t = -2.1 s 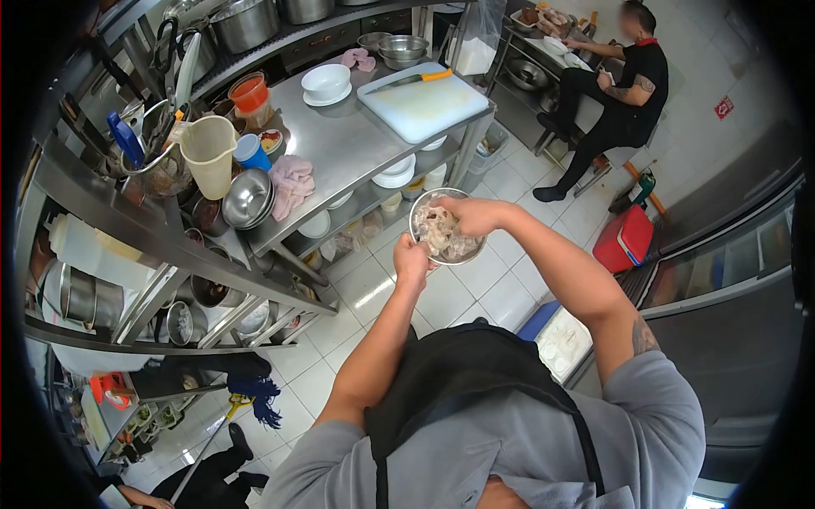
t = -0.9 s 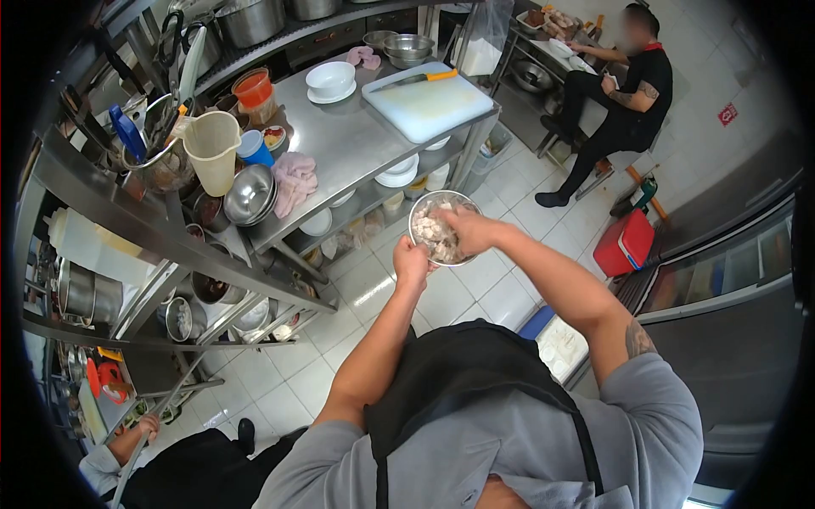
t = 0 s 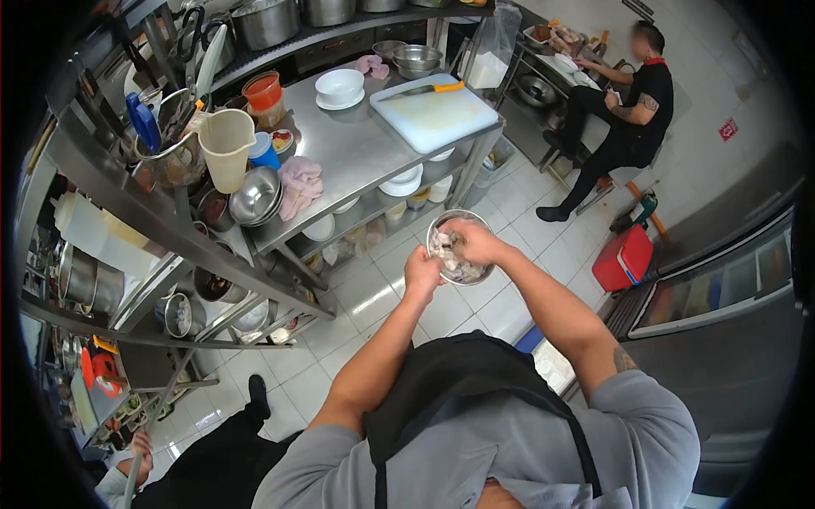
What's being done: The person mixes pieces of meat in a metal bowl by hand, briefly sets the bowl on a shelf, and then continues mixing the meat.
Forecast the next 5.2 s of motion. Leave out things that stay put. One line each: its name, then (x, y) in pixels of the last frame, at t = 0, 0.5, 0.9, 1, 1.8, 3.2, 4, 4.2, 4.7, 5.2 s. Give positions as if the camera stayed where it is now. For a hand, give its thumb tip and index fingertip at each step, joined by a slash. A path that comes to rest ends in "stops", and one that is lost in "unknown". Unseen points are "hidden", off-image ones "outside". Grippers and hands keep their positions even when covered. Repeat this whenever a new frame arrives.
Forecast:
metal mixing bowl: (462, 247) (460, 249) (454, 243) (455, 243) (457, 237) (445, 229) (457, 236) (470, 245) (471, 250) (467, 245)
raw meat pieces: (452, 253) (452, 254) (446, 249) (443, 250) (445, 239) (437, 234) (447, 237) (459, 254) (464, 262) (458, 253)
right hand: (451, 250)/(443, 228) (459, 262)/(442, 235) (451, 260)/(439, 228) (449, 265)/(436, 229) (456, 252)/(442, 215) (453, 239)/(442, 205) (455, 256)/(445, 219) (455, 252)/(449, 225) (459, 248)/(453, 234) (468, 244)/(459, 227)

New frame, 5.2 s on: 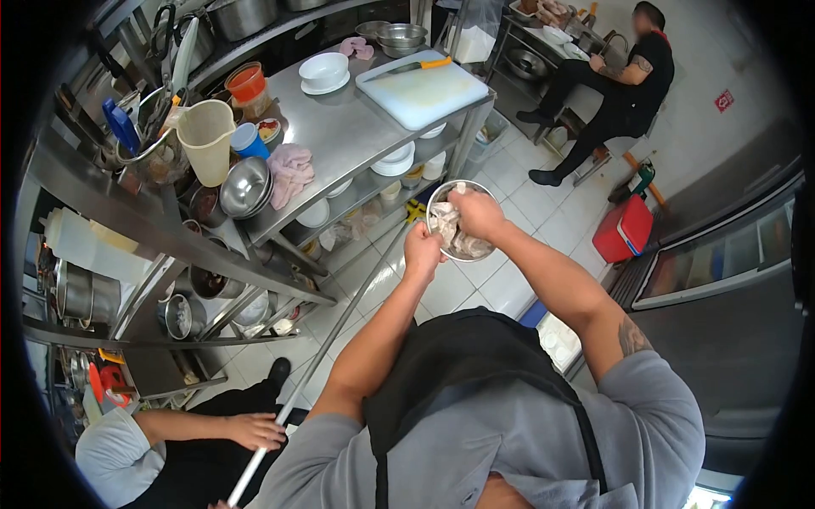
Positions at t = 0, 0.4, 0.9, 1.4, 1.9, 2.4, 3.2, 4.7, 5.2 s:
metal mixing bowl: (463, 220) (445, 196) (460, 212) (486, 186) (517, 152) (539, 158) (558, 163) (512, 169) (470, 202)
raw meat pieces: (455, 229) (441, 195) (452, 214) (482, 189) (514, 150) (534, 157) (560, 164) (503, 171) (475, 206)
left hand: (440, 237)/(435, 235) (430, 225)/(423, 231) (441, 233)/(434, 231) (470, 206)/(467, 200) (508, 174)/(505, 173) (525, 173)/(524, 168) (542, 175)/(538, 171) (495, 186)/(492, 182) (462, 230)/(458, 232)
right hand: (465, 219)/(454, 202) (443, 197)/(464, 175) (462, 235)/(453, 194) (497, 203)/(480, 176) (517, 143)/(519, 144) (540, 170)/(533, 151) (557, 138)/(548, 137) (509, 175)/(500, 157) (482, 197)/(467, 192)

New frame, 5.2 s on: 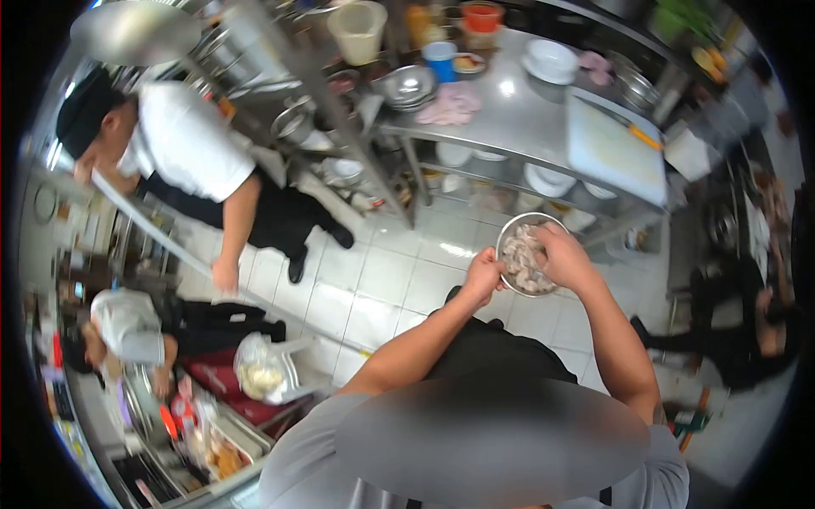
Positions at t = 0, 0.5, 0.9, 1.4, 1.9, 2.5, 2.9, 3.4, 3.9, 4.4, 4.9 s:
metal mixing bowl: (534, 255) (391, 241) (357, 279) (363, 309) (358, 290) (340, 255) (343, 207) (469, 179) (618, 192) (655, 211) (673, 214)
raw meat pieces: (525, 257) (371, 240) (357, 279) (363, 307) (359, 288) (340, 254) (337, 209) (463, 187) (609, 190) (648, 211) (666, 212)
left hand: (505, 266)/(499, 264) (380, 262)/(375, 263) (350, 304)/(347, 305) (355, 329)/(356, 337) (350, 309)/(350, 321) (342, 276)/(338, 280) (340, 233)/(335, 236) (445, 194)/(445, 193) (595, 193)/(595, 189) (637, 206)/(638, 203) (655, 216)/(656, 215)
right hand: (538, 257)/(532, 241) (366, 222)/(359, 214) (340, 173)/(342, 168) (343, 169)/(348, 164) (345, 169)/(350, 166) (328, 192)/(328, 198) (352, 213)/(340, 206) (471, 187)/(466, 160) (614, 200)/(617, 170) (651, 214)/(657, 198) (669, 204)/(680, 212)

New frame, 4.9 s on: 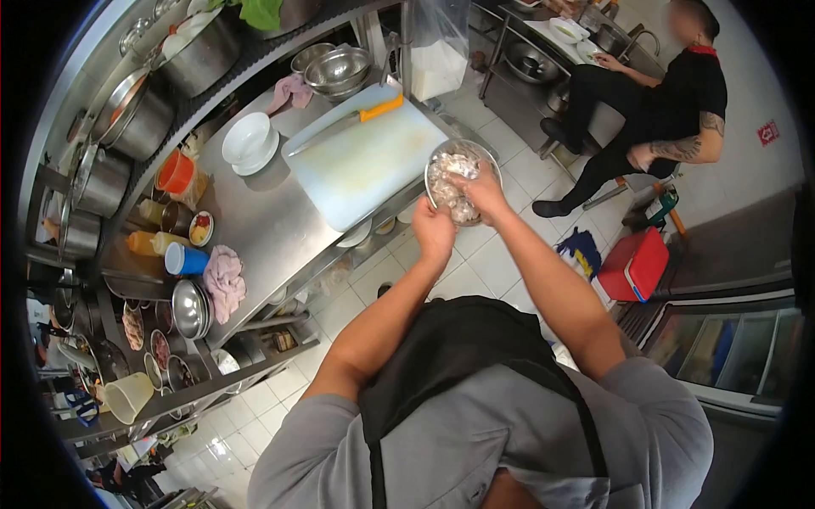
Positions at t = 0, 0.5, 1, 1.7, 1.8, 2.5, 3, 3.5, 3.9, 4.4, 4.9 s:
metal mixing bowl: (462, 182) (488, 210) (487, 211) (453, 215) (457, 220) (454, 190) (430, 193) (421, 199) (423, 198) (420, 195) (413, 203)
raw meat pieces: (455, 182) (473, 207) (472, 210) (442, 219) (450, 227) (441, 190) (422, 190) (406, 197) (414, 199) (415, 197) (403, 201)
left hand: (446, 208)/(445, 207) (462, 224)/(461, 221) (459, 225)/(459, 220) (431, 231)/(430, 227) (435, 236)/(434, 231) (425, 206)/(423, 203) (403, 209)/(400, 207) (394, 211)/(390, 208) (396, 209)/(393, 204) (393, 209)/(392, 203) (385, 216)/(381, 211)
right hand: (449, 178)/(471, 158) (474, 230)/(469, 184) (472, 220)/(470, 184) (452, 217)/(440, 190) (460, 228)/(444, 197) (445, 216)/(439, 162) (417, 194)/(435, 162) (417, 207)/(409, 172) (415, 207)/(420, 172) (414, 205)/(418, 166) (399, 225)/(395, 189)

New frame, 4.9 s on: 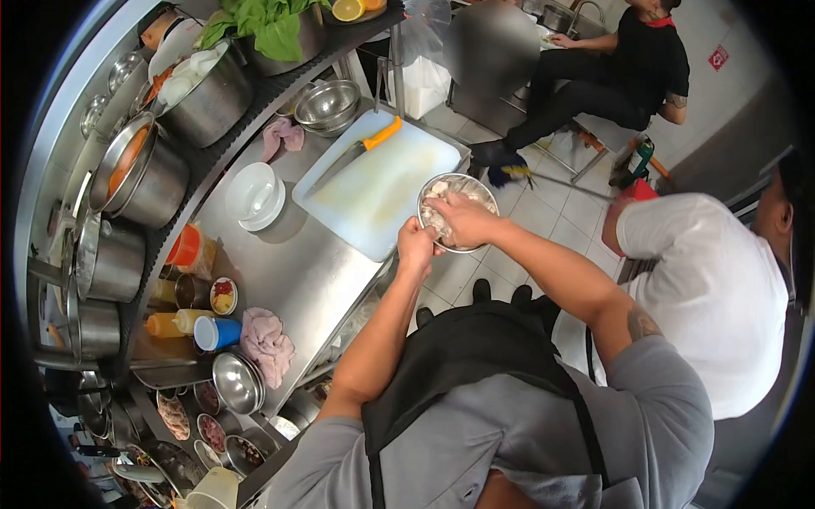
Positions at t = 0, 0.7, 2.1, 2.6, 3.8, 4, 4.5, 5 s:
metal mixing bowl: (457, 213) (466, 189) (478, 218) (481, 212) (493, 204) (477, 199) (468, 192) (472, 184)
raw meat pieces: (444, 214) (455, 184) (466, 225) (469, 218) (481, 209) (467, 201) (459, 195) (460, 185)
left hand: (433, 232)/(429, 228) (450, 216)/(445, 219) (452, 233)/(451, 229) (455, 228)/(451, 228) (468, 218)/(464, 215) (454, 213)/(450, 211) (446, 209)/(443, 205) (452, 204)/(447, 201)
right hand: (447, 237)/(433, 205) (444, 174)/(461, 162) (465, 225)/(456, 205) (479, 219)/(458, 194) (488, 203)/(481, 186) (479, 214)/(465, 188) (476, 211)/(457, 174) (472, 186)/(459, 159)

